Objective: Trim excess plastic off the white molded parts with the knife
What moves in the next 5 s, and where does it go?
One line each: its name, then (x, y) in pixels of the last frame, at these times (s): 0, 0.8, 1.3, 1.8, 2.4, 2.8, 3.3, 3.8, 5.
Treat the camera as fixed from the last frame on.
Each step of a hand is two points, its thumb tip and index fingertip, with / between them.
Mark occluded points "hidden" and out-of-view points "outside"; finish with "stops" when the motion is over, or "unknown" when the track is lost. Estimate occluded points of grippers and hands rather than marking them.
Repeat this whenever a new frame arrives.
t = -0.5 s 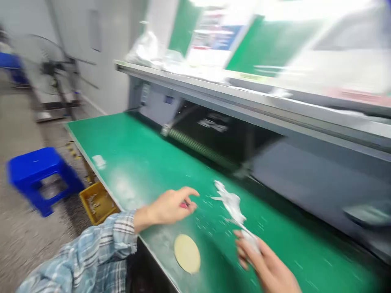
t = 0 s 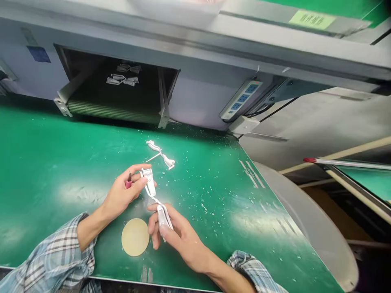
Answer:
white molded sprue assembly: (155, 200) (154, 206) (153, 208) (152, 209) (154, 208) (153, 208) (153, 208) (152, 201) (153, 202)
left hand: (149, 175)/(149, 166) (150, 179)/(150, 172) (148, 182)/(150, 168) (147, 186)/(151, 170) (146, 180)/(150, 169) (148, 180)/(150, 169) (147, 181)/(150, 170) (143, 179)/(141, 169) (142, 179)/(143, 167)
right hand: (161, 224)/(149, 211) (163, 232)/(146, 213) (160, 232)/(144, 215) (159, 230)/(142, 216) (162, 216)/(143, 227) (161, 216)/(143, 227) (162, 217)/(142, 226) (163, 214)/(151, 210) (162, 216)/(155, 212)

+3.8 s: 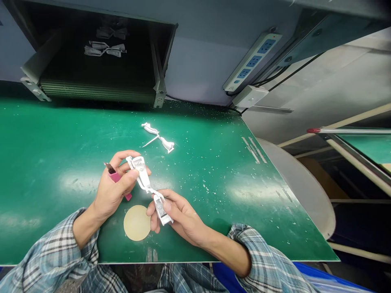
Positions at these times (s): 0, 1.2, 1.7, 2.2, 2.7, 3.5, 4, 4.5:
pink utility knife: (116, 177) (116, 176) (116, 176) (118, 174) (118, 174) (118, 187) (120, 187) (122, 192)
white molded sprue assembly: (151, 190) (152, 192) (152, 191) (152, 189) (153, 189) (153, 195) (154, 196) (156, 199)
left hand: (138, 169)/(136, 157) (137, 169)/(137, 154) (137, 169)/(138, 154) (139, 165)/(136, 154) (140, 164)/(137, 155) (144, 178)/(136, 161) (145, 179)/(138, 162) (149, 187)/(144, 167)

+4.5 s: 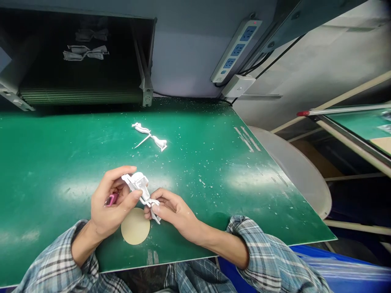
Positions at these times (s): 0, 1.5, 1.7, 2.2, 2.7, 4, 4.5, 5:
pink utility knife: (112, 199) (111, 184) (112, 183) (99, 168) (96, 175) hidden (70, 187) (94, 179)
white molded sprue assembly: (148, 201) (144, 196) (144, 196) (122, 178) (131, 184) hidden hidden (147, 177)
left hand: (140, 190)/(133, 170) (134, 171)/(129, 158) (133, 170)/(129, 158) (116, 156)/(114, 146) (115, 163)/(116, 146) unknown
right hand: (152, 206)/(150, 206) (152, 211)/(144, 207) (153, 209)/(143, 206) (159, 176)/(151, 172) (140, 190)/(129, 198) unknown

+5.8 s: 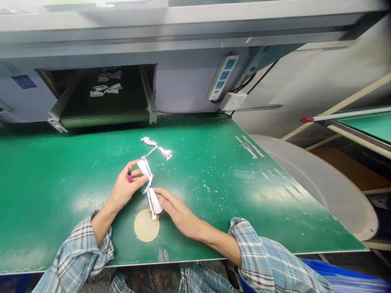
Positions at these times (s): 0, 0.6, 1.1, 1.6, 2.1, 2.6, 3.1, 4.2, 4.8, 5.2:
pink utility knife: (129, 177) (133, 182) (136, 185) (127, 192) (117, 182) (134, 181) (125, 188) (119, 180) (120, 182) (124, 183)
white molded sprue assembly: (150, 186) (148, 191) (159, 183) (148, 191) (137, 186) (289, 140) hidden hidden hidden hidden
white molded sprue assembly: (157, 146) (157, 146) (157, 146) (157, 146) (157, 146) (157, 146) (157, 146) (153, 176) (149, 189) (148, 189)
left hand: (149, 175)/(142, 163) (148, 181)/(145, 166) (138, 182)/(142, 167) (143, 185)/(153, 183) (130, 171)/(140, 173) (138, 176)/(143, 173) (138, 180)/(145, 170) (129, 169)/(132, 155) (134, 170)/(135, 163) (137, 170)/(142, 164)
right hand: (156, 196)/(146, 196) (151, 209)/(141, 200) (158, 189)/(152, 189) (149, 180)/(147, 184) (140, 192)/(135, 189) (282, 158)/(283, 156) (274, 151)/(282, 145) (154, 181)/(147, 187) (154, 195)/(145, 202) (149, 198)/(146, 198)

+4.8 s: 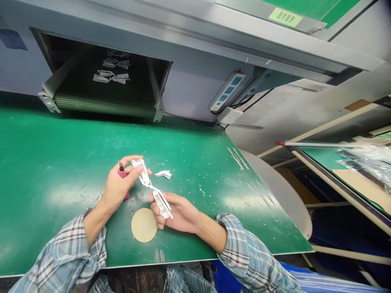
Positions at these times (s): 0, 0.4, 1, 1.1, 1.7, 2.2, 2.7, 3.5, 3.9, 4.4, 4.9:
pink utility knife: (123, 176) (128, 178) (131, 176) (131, 176) (135, 187) (137, 195) (122, 180) (114, 181) (131, 184) (141, 190) (152, 196)
white molded sprue assembly: (152, 187) (151, 186) (150, 189) (151, 189) (154, 190) (156, 199) (145, 180) hidden hidden hidden hidden
small white molded part: hidden hidden hidden hidden (135, 173) (135, 173) (135, 173) (135, 173) (155, 184) (171, 186) (169, 193)
left hand: (143, 165)/(140, 158) (146, 165)/(147, 160) (150, 177)/(147, 168) (147, 178)/(146, 168) (155, 182)/(161, 179) (159, 190)/(168, 189) (145, 172)/(145, 167) (133, 181)/(135, 181) (152, 178)/(150, 184) (150, 178)/(151, 187) (164, 198)/(153, 201)
right hand: (160, 194)/(148, 200) (156, 197)/(149, 196) (158, 205)/(140, 201) (161, 203)/(142, 199) (158, 190)/(148, 186) (161, 183)/(152, 176) (154, 203)/(143, 190) (269, 167)/(260, 166) (157, 194)/(156, 175) (170, 188)/(163, 181) (170, 191)/(164, 184)

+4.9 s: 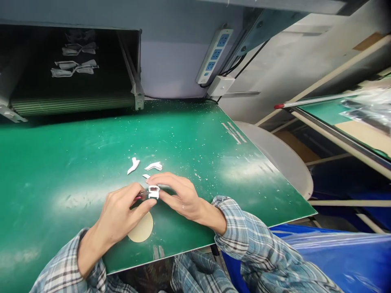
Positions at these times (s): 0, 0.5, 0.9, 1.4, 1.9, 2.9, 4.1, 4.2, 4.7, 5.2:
pink utility knife: (138, 198) (141, 199) (142, 200) (127, 202) (119, 193) (118, 194) (142, 188) (142, 188) (140, 187) (123, 184)
small white molded part: (153, 192) (152, 196) (152, 197) (148, 193) (152, 189) (151, 188) (154, 181) (154, 181) (152, 182) (150, 184)
left hand: (150, 198)/(140, 202) (151, 198)/(138, 208) (151, 201)/(139, 210) (142, 194)/(142, 193) (144, 191)/(132, 194) (145, 191)/(132, 194) (142, 191)/(146, 180) (142, 192)/(147, 181) (141, 189)/(143, 179) (131, 184)/(131, 179)
right hand: (155, 189)/(147, 184) (153, 193)/(147, 187) (153, 193)/(147, 189) (150, 198)/(144, 185) (148, 192)/(149, 185) (147, 193)/(151, 185) (156, 174)/(145, 173) (156, 174)/(145, 172) (155, 173)/(147, 177) (152, 178)/(145, 181)

